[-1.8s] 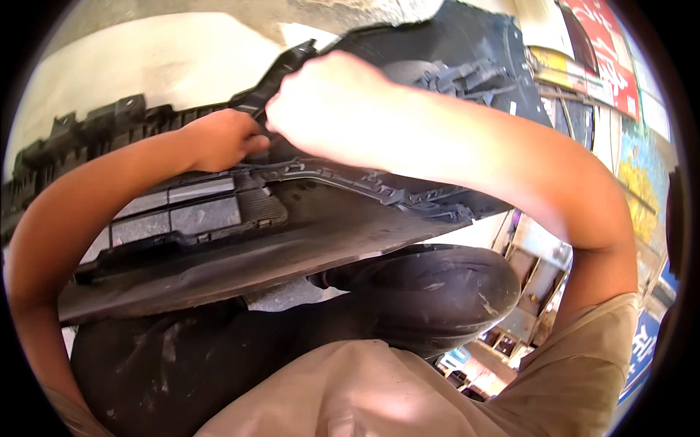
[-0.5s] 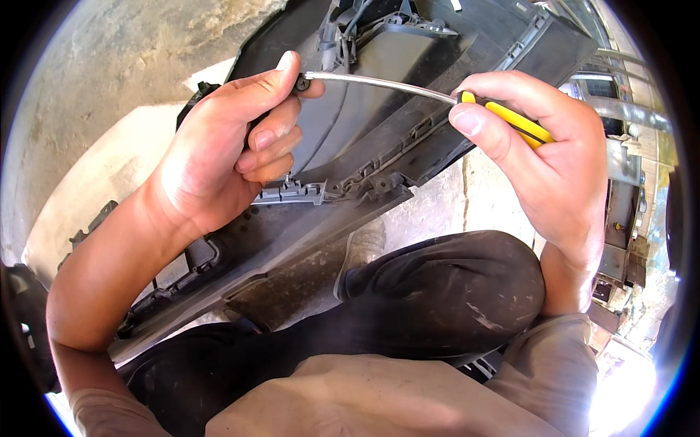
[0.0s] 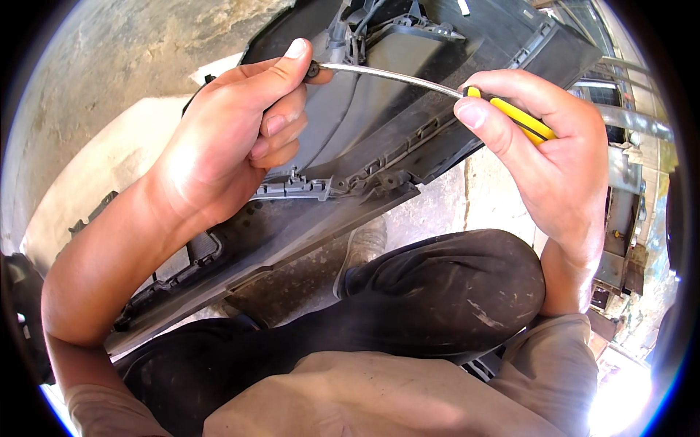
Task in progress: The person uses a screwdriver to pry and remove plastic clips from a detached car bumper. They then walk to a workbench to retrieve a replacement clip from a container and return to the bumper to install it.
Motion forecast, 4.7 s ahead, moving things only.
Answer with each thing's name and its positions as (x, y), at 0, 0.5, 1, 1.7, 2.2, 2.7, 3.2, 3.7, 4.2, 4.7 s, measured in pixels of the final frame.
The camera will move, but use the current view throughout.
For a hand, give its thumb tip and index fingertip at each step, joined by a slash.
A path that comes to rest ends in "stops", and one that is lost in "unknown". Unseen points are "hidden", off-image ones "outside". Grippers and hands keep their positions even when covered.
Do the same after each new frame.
yellow and black screwdriver: (463, 94) (463, 89) (459, 87) (442, 89) (461, 73) (457, 79) (459, 67) (393, 95) (367, 127) (366, 127)
small black round-headed fastener: (313, 69) (310, 59) (313, 61) (309, 73) (304, 41) (303, 47) (312, 67) (340, 169) (345, 179) (343, 183)
left hand: (299, 42)/(329, 81) (300, 34)/(327, 72) (306, 37)/(331, 74) (307, 49)/(326, 84) (291, 23)/(323, 55) (292, 25)/(323, 57) (304, 46)/(325, 85) (334, 184)/(338, 166) (335, 187)/(340, 176) (338, 209)/(330, 172)
right hand: (464, 115)/(468, 94) (463, 109)/(465, 88) (459, 106)/(462, 85) (443, 108)/(450, 72) (458, 96)/(466, 68) (453, 99)/(457, 71) (473, 73)/(487, 33) (393, 79)/(413, 49) (367, 117)/(383, 95) (356, 101)/(385, 99)

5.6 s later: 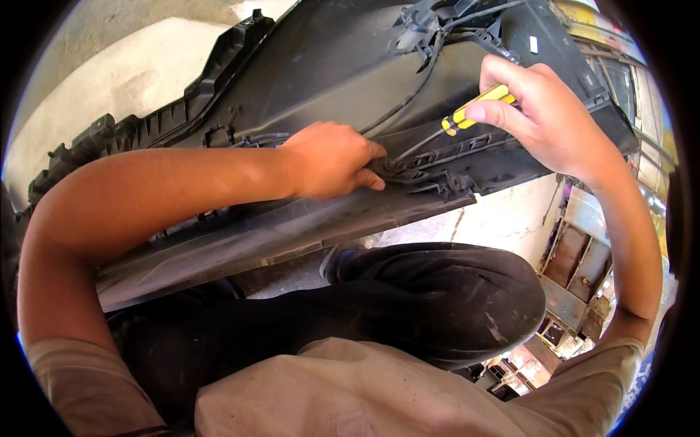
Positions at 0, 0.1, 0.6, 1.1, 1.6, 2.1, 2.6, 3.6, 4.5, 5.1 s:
yellow and black screwdriver: (448, 127) (451, 131) (449, 136) (444, 136) (441, 132) (445, 140) (442, 133) (446, 131) (437, 124) (434, 128)
left hand: (378, 186)/(371, 158) (381, 183)/(376, 154) (390, 169)/(384, 160) (380, 166)/(378, 158) (383, 172)/(379, 157) (377, 183)/(379, 158) (379, 183)/(382, 160) (379, 183)/(382, 160) (375, 188)/(376, 161) (370, 186)/(371, 160)
right hand: (462, 107)/(507, 118) (463, 102)/(519, 120) (463, 117)/(495, 107) (465, 127)/(480, 103) (458, 124)/(493, 106) (462, 138)/(484, 116) (458, 122)/(481, 112) (458, 106)/(484, 117) (452, 111)/(448, 96) (451, 111)/(456, 96)

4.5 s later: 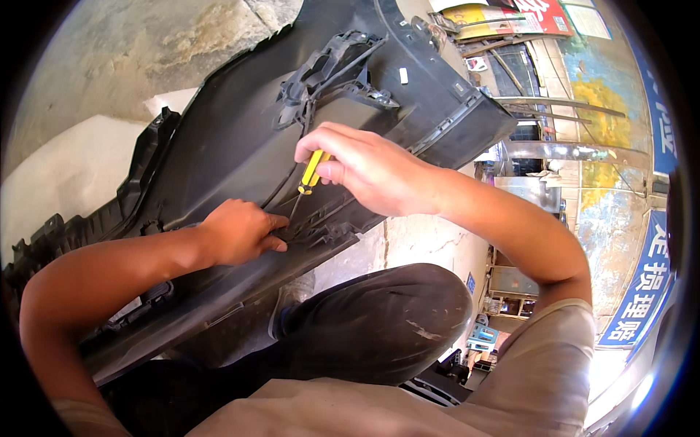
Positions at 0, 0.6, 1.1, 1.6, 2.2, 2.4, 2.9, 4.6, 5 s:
black plastic car bumper: (213, 279) (213, 279) (213, 279) (213, 279) (213, 279) (210, 221) (209, 235) (231, 272) (229, 263)
yellow and black screwdriver: (306, 187) (308, 190) (311, 188) (308, 209) (429, 223) (399, 222) (402, 210) (410, 228) (405, 228)
left hand: (283, 249)/(281, 225) (279, 249)/(277, 225) (281, 248)/(282, 224) (284, 248)/(282, 224) (327, 276)/(302, 224) (324, 259)/(308, 230) (306, 270)/(284, 270) (307, 233)/(317, 218) (301, 225)/(338, 212)
right hand: (315, 173)/(311, 160) (316, 172)/(322, 156) (325, 176)/(336, 158) (314, 181)/(352, 195) (401, 238)/(416, 184) (365, 241)/(383, 201) (365, 240)/(382, 220) (370, 240)/(392, 218) (366, 239)/(388, 217)

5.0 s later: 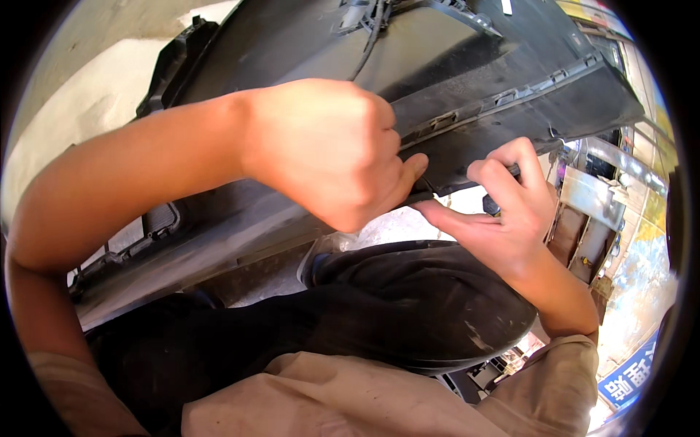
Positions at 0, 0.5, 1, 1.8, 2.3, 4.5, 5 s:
black plastic car bumper: (241, 202) (294, 126) (300, 147) (263, 246) (244, 242) (115, 239) (128, 228)
yellow and black screwdriver: (492, 203) (491, 204) (498, 217) (510, 206) (503, 216) hidden hidden
left hand: (352, 163)/(408, 156) (336, 195)/(335, 164) (343, 192)/(379, 175) (359, 195)/(381, 175) (371, 184)/(392, 170) (143, 370)/(145, 363) (157, 365)/(159, 361)
right hand: (436, 202)/(475, 181) (425, 216)/(472, 189) (432, 232)/(473, 197) (466, 206)/(477, 180) (448, 216)/(481, 180) (581, 9)/outside outside

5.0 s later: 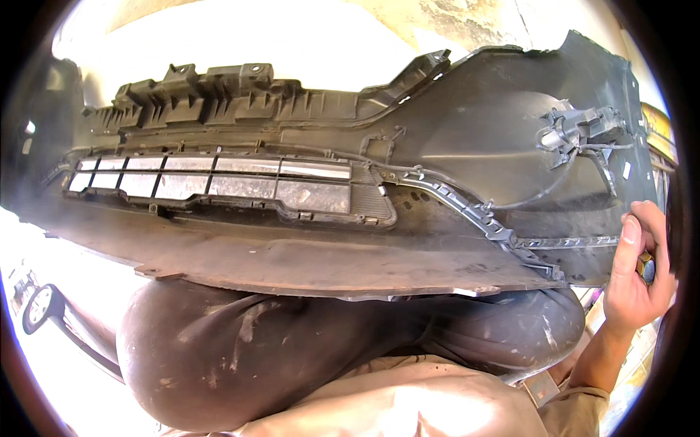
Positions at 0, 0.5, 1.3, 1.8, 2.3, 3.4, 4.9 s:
black plastic car bumper: (317, 191) (323, 178) (286, 147) (286, 147) hidden hidden hidden
yellow and black screwdriver: (646, 267) (658, 249) hidden hidden outside (527, 411) (542, 399)
left hand: (219, 317)/(220, 313) (207, 320)/(206, 318) outside/(155, 429) unknown
right hand: (631, 225)/(636, 204) (647, 211)/(649, 198) (522, 418)/(526, 415) (494, 399)/(488, 400) (528, 433)/outside (526, 413)/(526, 412) (543, 397)/(542, 398)

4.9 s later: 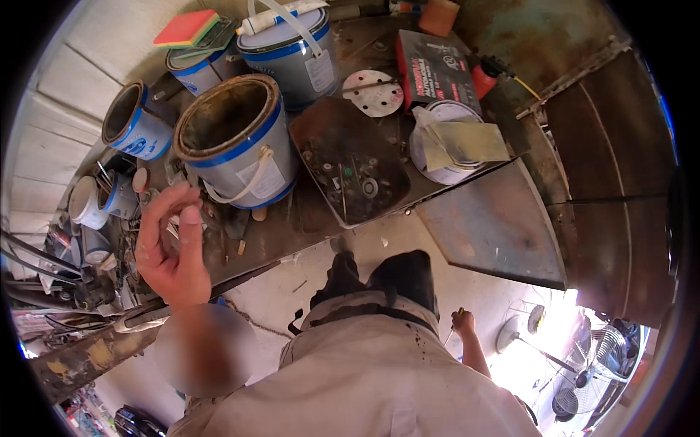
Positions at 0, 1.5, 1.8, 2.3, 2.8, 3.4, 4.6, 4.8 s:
open gray and blue paint can with rusty rim: (237, 142) (237, 142) (237, 142) (237, 142) (237, 142) (237, 142) (219, 185) (230, 195)
left hand: (189, 210)/(181, 191) (340, 193)/(352, 176) (342, 181)/(345, 172) (366, 184)/(355, 180) (311, 133)/(314, 121) (254, 105)/(246, 89) (265, 261)/(240, 211) (255, 243)/(250, 215)
right hand: (454, 314)/(455, 320) (457, 273)/(458, 278) (456, 276)/(456, 280) (455, 275)/(454, 278) (455, 276)/(455, 280) (455, 269)/(455, 273) (465, 272)/(465, 276) (467, 263)/(468, 268)

